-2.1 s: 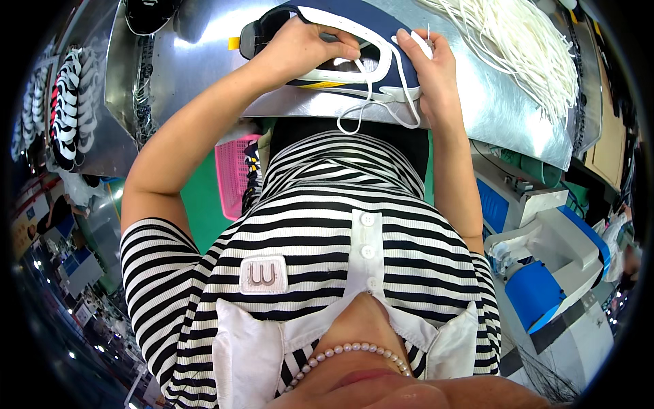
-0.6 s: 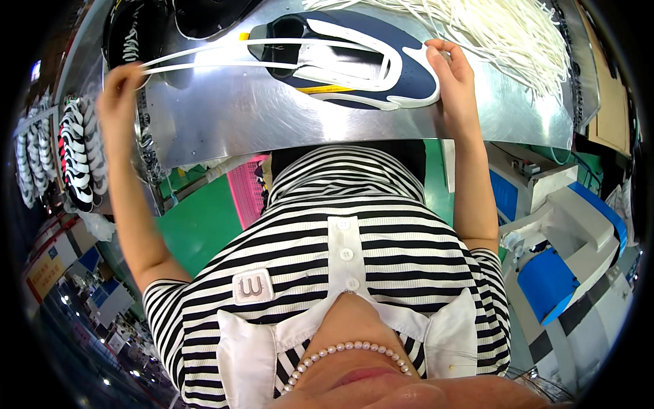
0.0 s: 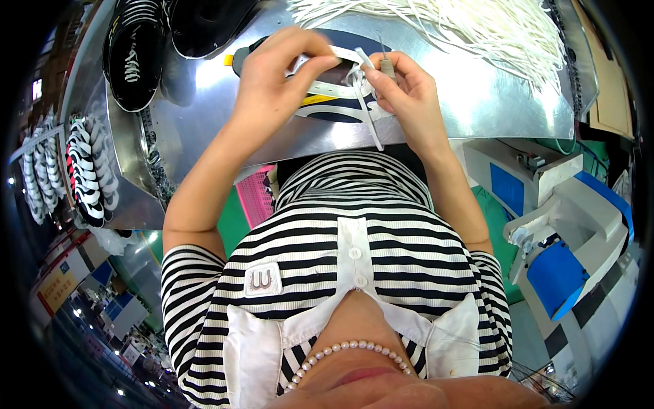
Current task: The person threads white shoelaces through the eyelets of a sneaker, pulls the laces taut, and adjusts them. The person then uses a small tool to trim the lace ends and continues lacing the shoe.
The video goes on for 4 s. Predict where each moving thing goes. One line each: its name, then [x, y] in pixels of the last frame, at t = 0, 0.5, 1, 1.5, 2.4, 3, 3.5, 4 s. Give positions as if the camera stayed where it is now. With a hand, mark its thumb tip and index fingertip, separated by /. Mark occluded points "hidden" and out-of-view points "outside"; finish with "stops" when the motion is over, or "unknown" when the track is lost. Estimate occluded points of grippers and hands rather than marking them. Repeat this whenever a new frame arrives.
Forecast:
navy and white sneaker upper: [329, 76] [329, 82] [327, 89] [327, 83] [310, 101] [174, 87] [213, 88] [303, 79]
white shoelace: [359, 82] [371, 94] [367, 103] [359, 94] [339, 105] [162, 111] [203, 119] [322, 66]
awl with tape-wrapped handle: [387, 66] [389, 73] [392, 89] hidden hidden [426, 51] [375, 68] [380, 42]
left hand: [330, 64]/[329, 61] [353, 61]/[348, 85] [353, 82]/[343, 83] [354, 89]/[357, 92] [282, 105]/[302, 101] [254, 79]/[248, 63] [214, 58]/[203, 48] [290, 71]/[287, 59]
right hand: [368, 73]/[364, 70] [365, 73]/[373, 55] [379, 93]/[382, 81] [359, 87]/[369, 70] [376, 57]/[374, 52] [416, 53]/[413, 44] [363, 72]/[359, 64] [367, 43]/[364, 38]

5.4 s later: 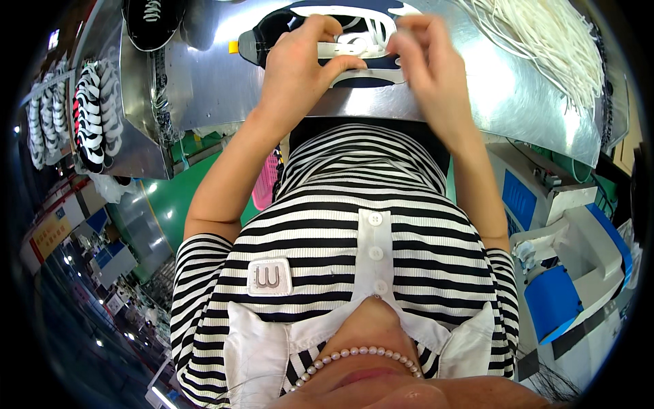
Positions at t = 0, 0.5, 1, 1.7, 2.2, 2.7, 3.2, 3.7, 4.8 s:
navy and white sneaker upper: [342, 43] [340, 36] [345, 41] [336, 40] [336, 59] [337, 63] [330, 61] [332, 52] [352, 45]
white shoelace: [361, 43] [361, 37] [366, 49] [357, 80] [361, 62] [359, 62] [362, 63] [363, 60] [378, 48]
awl with tape-wrapped handle: hidden [398, 73] [401, 85] [378, 60] [381, 30] [382, 24] [391, 37] [399, 50] hidden
left hand: [358, 61]/[337, 39] [362, 67]/[346, 48] [356, 76]/[350, 63] [351, 94]/[350, 83] [352, 58]/[335, 19] [344, 40]/[346, 29] [353, 51]/[343, 32] [349, 49]/[338, 29] [337, 54]/[348, 32]
right hand: [393, 38]/[398, 30] [378, 72]/[383, 60] [387, 87]/[397, 65] [357, 67]/[352, 52] [357, 38]/[357, 34] [355, 42]/[362, 43] [366, 34]/[365, 30] [382, 53]/[382, 38] [412, 29]/[416, 20]

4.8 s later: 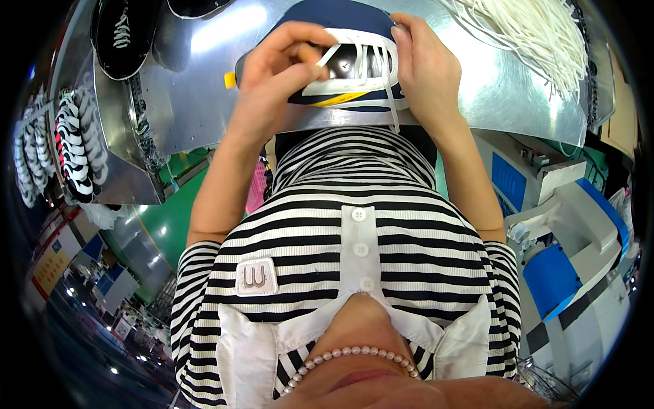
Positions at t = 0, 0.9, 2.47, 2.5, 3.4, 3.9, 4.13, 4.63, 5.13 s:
navy and white sneaker upper: [332, 59] [320, 18] [349, 50] [349, 50] [350, 49] [332, 61] [332, 57] [347, 52] [352, 54]
white shoelace: [360, 61] [348, 19] [391, 54] [389, 53] [380, 44] [366, 53] [373, 58] [365, 72] [395, 71]
awl with tape-wrapped handle: hidden [413, 140] [416, 65] [415, 64] [415, 91] [456, 105] [475, 113] [381, 53] [386, 39]
left hand: [317, 68]/[327, 44] [343, 38]/[335, 19] [373, 67]/[356, 57] [373, 66]/[356, 56] [371, 72]/[355, 53] [362, 87]/[355, 76] [345, 84]/[342, 75] [356, 87]/[357, 81] [360, 89]/[363, 72]
right hand: [392, 33]/[395, 23] [391, 131]/[387, 117] [404, 63]/[408, 44] [403, 61]/[408, 42] [399, 85]/[405, 82] [369, 72]/[383, 66] [447, 106]/[456, 90] [376, 62]/[373, 47] unknown

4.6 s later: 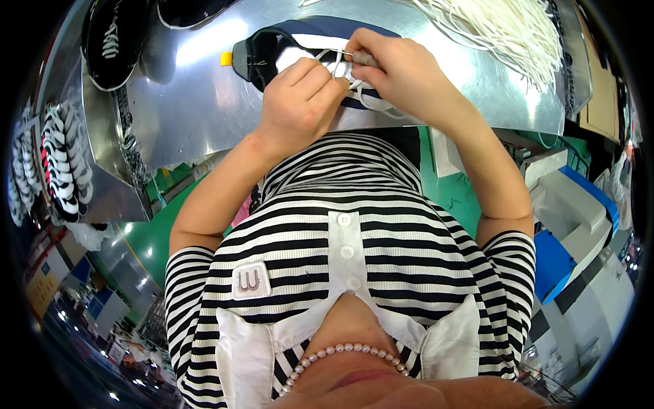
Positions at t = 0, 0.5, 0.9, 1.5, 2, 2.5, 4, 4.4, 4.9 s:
navy and white sneaker upper: [332, 59] [337, 61] [324, 68] [322, 74] [318, 79] [331, 70] [343, 56] [341, 62] [341, 69]
white shoelace: [349, 78] [379, 74] [350, 70] [353, 76] [347, 83] [366, 71] [359, 56] [361, 62] [360, 63]
awl with tape-wrapped handle: [364, 59] [368, 46] [372, 35] [387, 65] hidden hidden [369, 101] [385, 86] [387, 81]
left hand: [342, 93]/[343, 86] [345, 94]/[348, 78] [343, 54]/[314, 24] [337, 62]/[323, 36] [323, 70]/[322, 36] [345, 61]/[339, 25] [335, 28]/[333, 9] [330, 81]/[326, 65] [334, 80]/[334, 62]
right hand: [360, 68]/[356, 54] [525, 1]/outside [347, 38]/[353, 23] [370, 65]/[373, 58] [348, 56]/[350, 41] [396, 52]/[391, 44] [343, 101]/[341, 93] [356, 89]/[360, 87] [356, 82]/[356, 82]

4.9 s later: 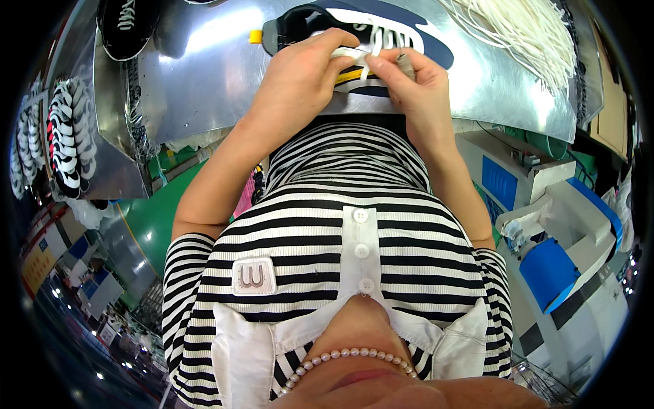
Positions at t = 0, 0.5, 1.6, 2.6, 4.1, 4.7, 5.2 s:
navy and white sneaker upper: [358, 49] [360, 43] [354, 62] [358, 51] hidden hidden hidden
white shoelace: [377, 45] [384, 42] [381, 62] [384, 53] hidden hidden hidden
awl with tape-wrapped handle: [404, 65] [408, 81] [422, 58] [418, 73] [427, 45] [425, 151] [417, 158]
left hand: [350, 59]/[351, 42] [366, 65]/[359, 45] [339, 97]/[333, 82] [281, 97]/[246, 68] [270, 46]/[286, 19] [406, 132]/[428, 127] [407, 156]/[425, 154]
right hand: [372, 63]/[371, 64] [389, 80]/[395, 71] [397, 57]/[404, 42] [391, 68]/[395, 62] [441, 19]/[392, 6] [449, 123]/[412, 113] [431, 106]/[404, 114]

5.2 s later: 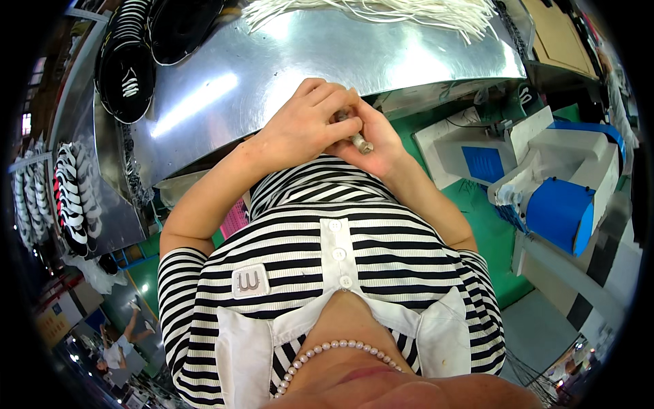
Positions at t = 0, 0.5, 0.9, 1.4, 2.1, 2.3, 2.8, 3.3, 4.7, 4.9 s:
awl with tape-wrapped handle: [355, 136] [349, 118] [343, 113] [334, 116] [334, 115] [341, 111] [359, 110] [363, 104] [269, 118] [277, 121]
wooden drawer: [434, 94] [434, 94] [434, 94] [434, 94] [434, 94] [434, 97] [453, 107] [454, 125] stops
red-handled thread snips: hidden hidden hidden hidden hidden hidden [432, 113] [437, 144] [337, 114] [337, 105]
left hand: [340, 134]/[353, 124] [336, 121]/[342, 109] [333, 120]/[339, 109] [330, 104]/[348, 119] [326, 103]/[349, 116] [333, 101]/[355, 112] [353, 100]/[373, 113] [358, 94]/[380, 108] [263, 101]/[293, 111] [272, 103]/[302, 116]
right hand: [355, 90]/[332, 103] [368, 118]/[358, 114] [379, 122]/[367, 109] [397, 114]/[387, 103] [458, 87]/[478, 81] [449, 89]/[457, 86] [472, 125]/[468, 120] [444, 136]/[442, 135] [324, 129]/[321, 111] [326, 120]/[323, 100]

